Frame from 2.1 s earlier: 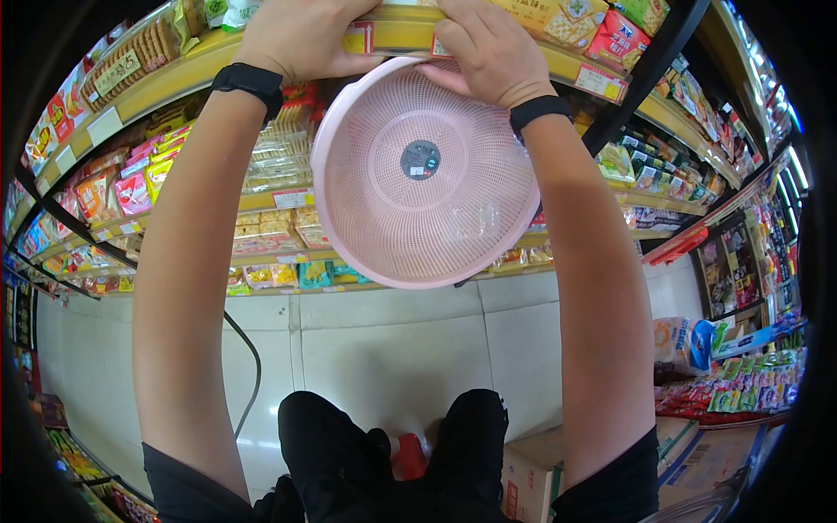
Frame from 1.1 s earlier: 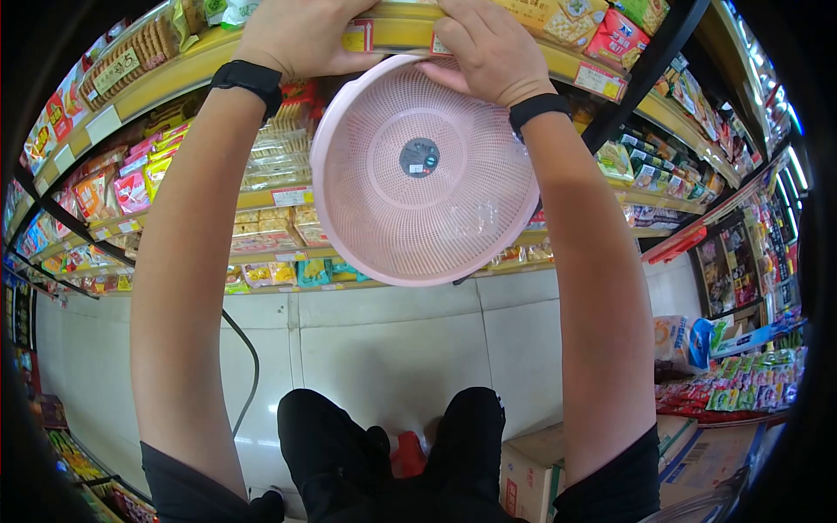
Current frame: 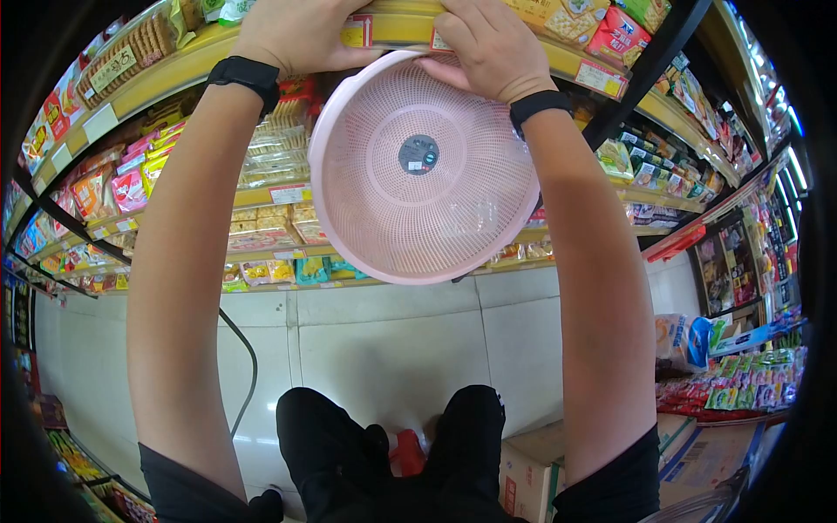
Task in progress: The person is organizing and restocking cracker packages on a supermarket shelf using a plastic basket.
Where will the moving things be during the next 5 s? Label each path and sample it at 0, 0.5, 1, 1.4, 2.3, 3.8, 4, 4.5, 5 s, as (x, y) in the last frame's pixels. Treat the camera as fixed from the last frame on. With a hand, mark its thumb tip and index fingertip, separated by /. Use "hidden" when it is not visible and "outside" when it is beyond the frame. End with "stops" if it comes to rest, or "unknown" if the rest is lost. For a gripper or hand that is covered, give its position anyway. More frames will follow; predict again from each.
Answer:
pink plastic basket: (424, 167) (423, 167) (423, 167) (423, 167) (423, 167) (439, 169) (442, 163) (427, 194) (401, 323)
left hand: (386, 45)/(365, 3) (382, 46)/(361, 4) (384, 46)/(364, 4) (383, 45)/(367, 1) (385, 47)/(367, 2) (366, 128)/(366, 65) (347, 128)/(334, 70) (335, 181)/(323, 157) (314, 330)/(302, 291)

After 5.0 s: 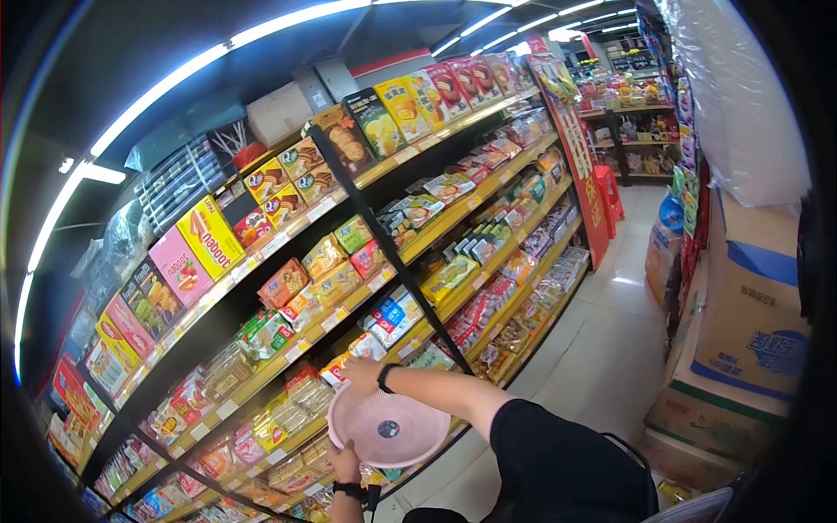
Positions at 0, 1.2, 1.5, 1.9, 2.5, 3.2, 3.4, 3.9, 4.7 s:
pink plastic basket: (388, 421) (412, 447) (425, 452) (427, 455) (440, 463) (441, 465) (448, 458) (442, 435) (430, 395)
left hand: (352, 437)/(341, 427) (370, 478)/(363, 475) (373, 474)/(369, 473) (377, 473)/(373, 472) (396, 485)/(389, 479) (393, 496)/(399, 496) (404, 505)/(401, 507) outside (305, 339)/(300, 330)
right hand: (351, 393)/(346, 372) (458, 433)/(452, 429) (474, 439)/(467, 436) (471, 446)/(469, 442) (484, 454)/(479, 450) (483, 459)/(478, 448) (488, 454)/(484, 444) (493, 434)/(487, 426) (474, 399)/(470, 387)

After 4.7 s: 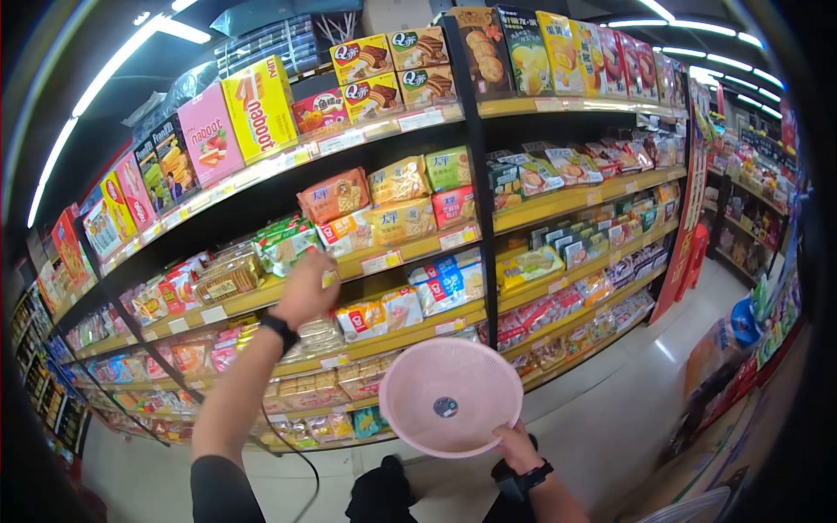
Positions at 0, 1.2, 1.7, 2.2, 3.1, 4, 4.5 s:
pink plastic basket: (450, 397) (375, 427) (352, 471) (377, 442) (393, 452) (407, 431) (414, 341)
orange cracker package: (335, 196) (384, 464) (362, 475) (381, 432) (413, 472) (344, 189) (334, 196)
left hand: (334, 279)/(333, 265) (377, 466)/(392, 440) (298, 448)/(297, 427) (321, 461)/(324, 440) (409, 473)/(413, 445) (334, 185)/(332, 168) (308, 329)/(288, 292)
right hand: (495, 427)/(496, 408) (427, 463)/(424, 440) (409, 476)/(399, 454) (408, 408)/(400, 393) (459, 443)/(455, 429) (470, 434)/(469, 420) (469, 361)/(467, 349)

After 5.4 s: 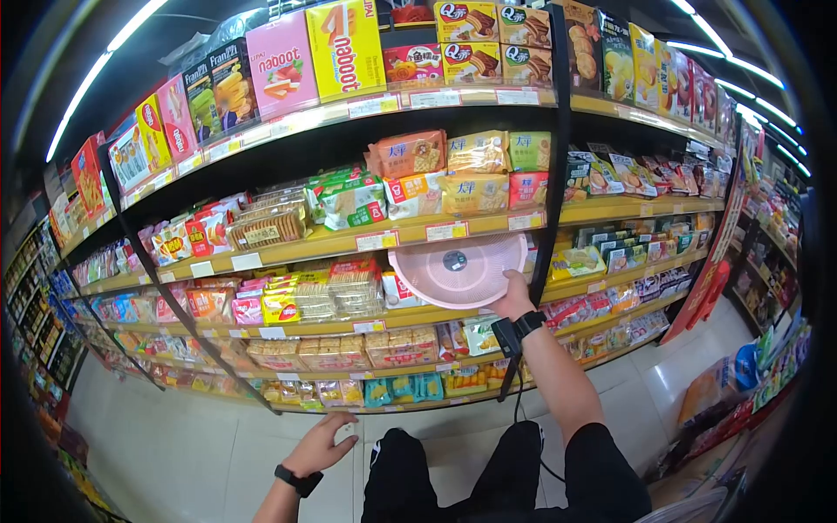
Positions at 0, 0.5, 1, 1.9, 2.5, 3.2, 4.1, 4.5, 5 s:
pink plastic basket: (458, 267) (449, 260) (424, 254) stops
orange cracker package: (408, 154) (408, 154) (408, 154) (408, 154) (408, 154) (408, 154) (355, 136) (342, 151) (314, 158)
left hand: (354, 434)/(352, 416) (386, 333)/(388, 314) (364, 203)/(353, 177) (372, 193)/(356, 172) (396, 203)/(402, 173) (356, 199)/(349, 168) (350, 147)/(337, 122) (334, 166)/(328, 129) (310, 165)/(310, 142)
right hand: (500, 269)/(486, 263) (486, 254)/(473, 255) (458, 234)/(463, 234) (438, 191)/(444, 175) (433, 195)/(436, 164) (432, 199)/(441, 176) (435, 193)/(442, 166) stops

